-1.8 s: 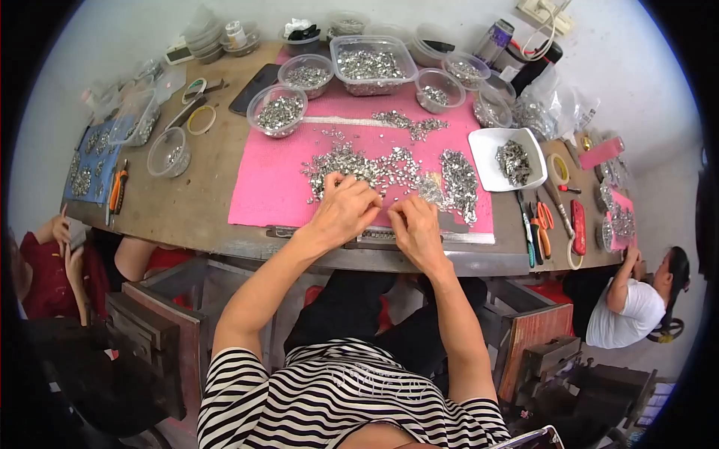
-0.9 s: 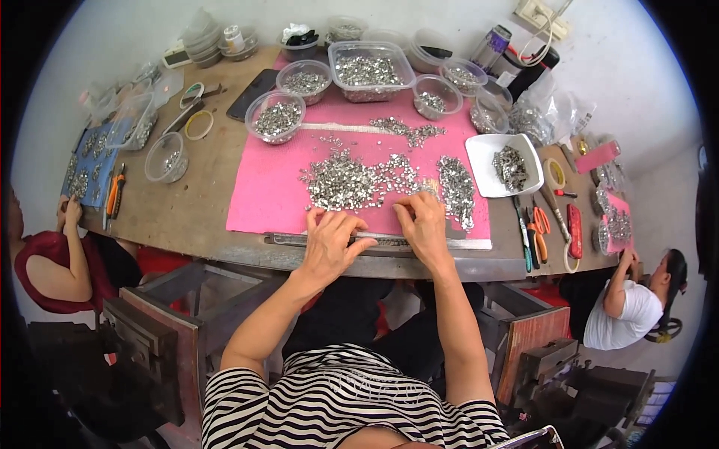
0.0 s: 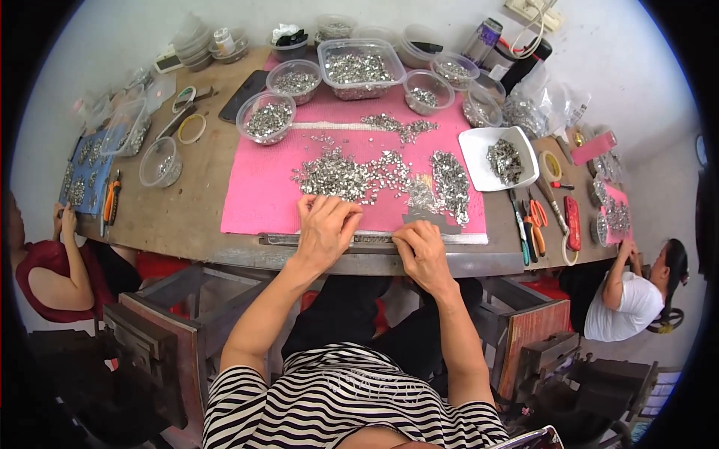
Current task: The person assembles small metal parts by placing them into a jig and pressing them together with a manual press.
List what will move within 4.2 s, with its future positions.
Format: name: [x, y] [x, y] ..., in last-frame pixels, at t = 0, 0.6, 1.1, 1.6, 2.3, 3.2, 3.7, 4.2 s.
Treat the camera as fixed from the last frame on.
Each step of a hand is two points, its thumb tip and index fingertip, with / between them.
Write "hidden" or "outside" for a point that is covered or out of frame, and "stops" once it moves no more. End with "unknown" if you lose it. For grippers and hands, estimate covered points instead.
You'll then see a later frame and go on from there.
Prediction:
long hinged metal jig: [355, 240] [355, 240] [355, 240] [355, 240] [351, 242] [350, 242] [340, 243] [356, 242]
left hand: [360, 219]/[357, 214] [366, 204]/[364, 201] [390, 236]/[388, 230] [393, 242]/[391, 235] [340, 232]/[340, 226] [354, 240]/[357, 230] [292, 238]/[288, 229] [291, 261]/[283, 236]
right hand: [397, 238]/[397, 235] [395, 198]/[395, 193] [409, 232]/[408, 230] [407, 238]/[406, 233] [395, 237]/[400, 231] [397, 238]/[401, 232] [367, 240]/[380, 225] [435, 235]/[439, 227]

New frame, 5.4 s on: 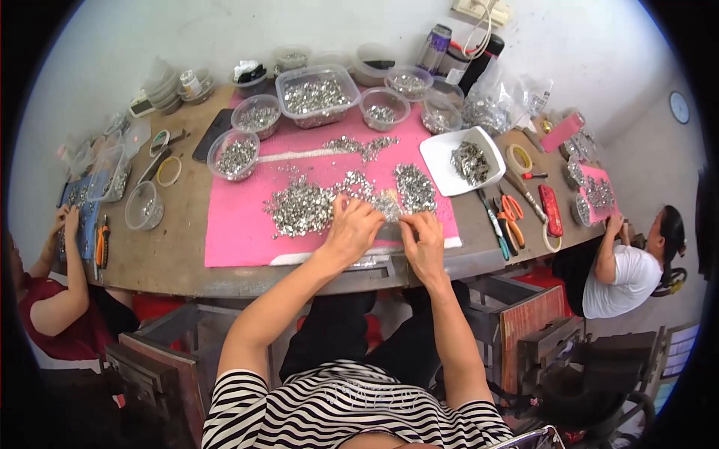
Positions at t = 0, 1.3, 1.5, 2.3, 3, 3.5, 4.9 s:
long hinged metal jig: [366, 263] [350, 267] stops
left hand: [379, 228]/[379, 223] [322, 266]/[321, 262] [325, 267]/[324, 262] [328, 274]/[327, 261] [329, 274]/[323, 254] [329, 273]/[322, 249] [342, 164]/[341, 155]
right hand: [405, 223]/[404, 217] [379, 243]/[382, 240] [379, 242]/[383, 239] [378, 241]/[380, 239] [385, 266]/[385, 260] [385, 265]/[385, 258] [358, 157]/[360, 155]

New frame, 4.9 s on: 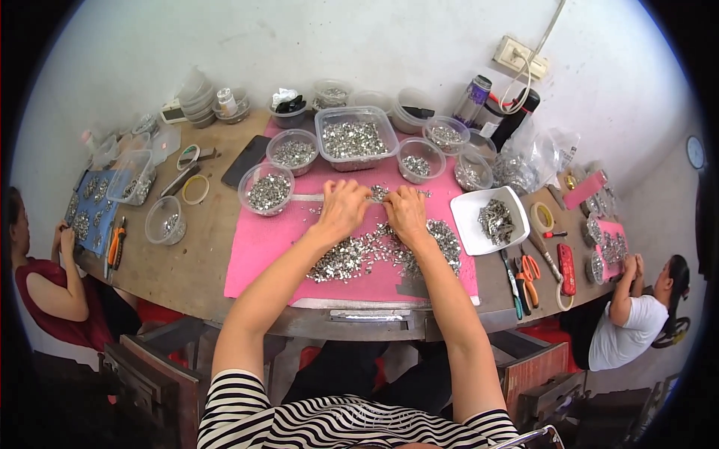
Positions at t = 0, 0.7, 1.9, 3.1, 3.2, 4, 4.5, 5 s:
left hand: [370, 209]/[370, 200] [381, 231]/[380, 228] [375, 287]/[375, 284] [374, 293]/[376, 289] [374, 294]/[375, 290] [381, 312]/[381, 309] [388, 305]/[390, 297] [399, 282]/[401, 278]
right hand: [385, 203]/[387, 201] [398, 252]/[399, 250] [398, 313]/[399, 310] [396, 314]/[398, 310] [394, 314]/[397, 310] [401, 313]/[402, 304] [408, 310]/[407, 306] [420, 298]/[422, 294]

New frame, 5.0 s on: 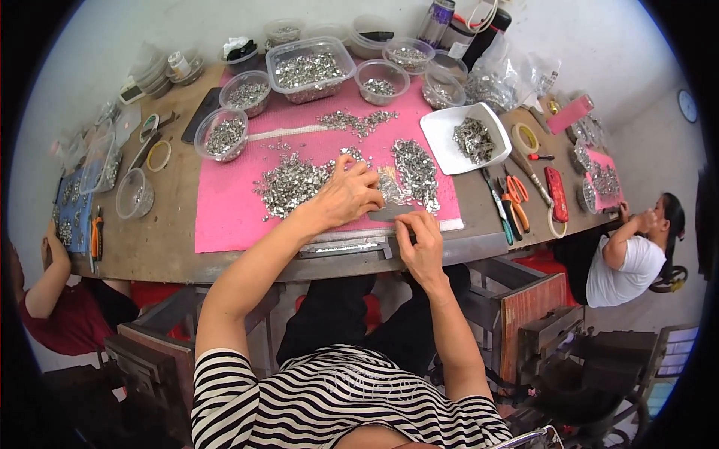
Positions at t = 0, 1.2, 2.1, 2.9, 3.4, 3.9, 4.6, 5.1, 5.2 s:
left hand: [374, 210]/[375, 205] [356, 241]/[355, 239] [360, 247]/[360, 240] [355, 253]/[358, 238] [360, 253]/[362, 239] [380, 244]/[376, 238] [354, 253]/[353, 245] [359, 254]/[357, 239] [358, 253]/[358, 239]
right hand: [398, 224]/[399, 219] [397, 219]/[398, 213] [375, 241]/[376, 237] [375, 244]/[376, 240] [388, 240]/[384, 235] [395, 235]/[389, 231] [412, 227]/[408, 225] [378, 241]/[379, 240] [377, 241]/[379, 240]

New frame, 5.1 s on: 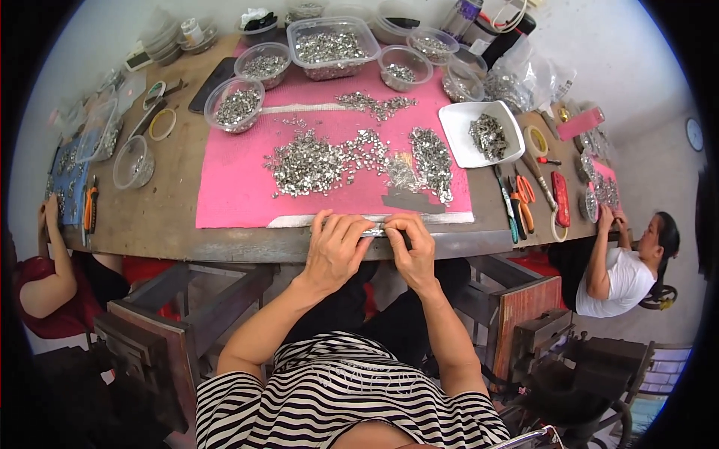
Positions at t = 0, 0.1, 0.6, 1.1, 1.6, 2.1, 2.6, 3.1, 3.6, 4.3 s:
long hinged metal jig: [362, 232] [360, 233] [356, 233] [359, 232] [361, 232] [358, 232] [357, 232] [360, 235] [346, 233] [346, 233]
right hand: [389, 228]/[390, 226] [388, 228]/[389, 227] [389, 230]/[387, 224] [394, 196]/[398, 194] [393, 222]/[393, 217] [385, 227]/[383, 223] [383, 226]/[384, 223] [385, 233]/[385, 228] [323, 141]/[321, 137] [356, 182]/[356, 179]

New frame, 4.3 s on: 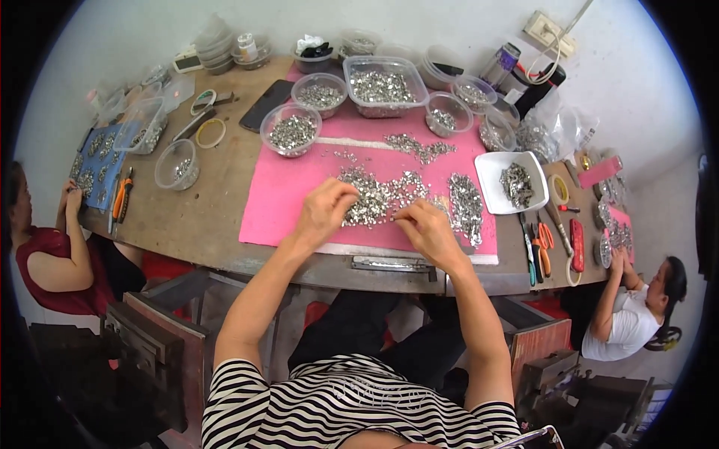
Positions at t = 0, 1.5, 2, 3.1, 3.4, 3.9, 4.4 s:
left hand: [352, 197]/[354, 192] [365, 236]/[361, 234] [360, 240]/[358, 237] [374, 260]/[373, 256] stops
right hand: [397, 220]/[398, 217] [413, 241]/[415, 237] [406, 252]/[408, 248] [404, 245]/[408, 243] [401, 247]/[408, 244] [404, 247]/[409, 242] [409, 244]/[411, 240]

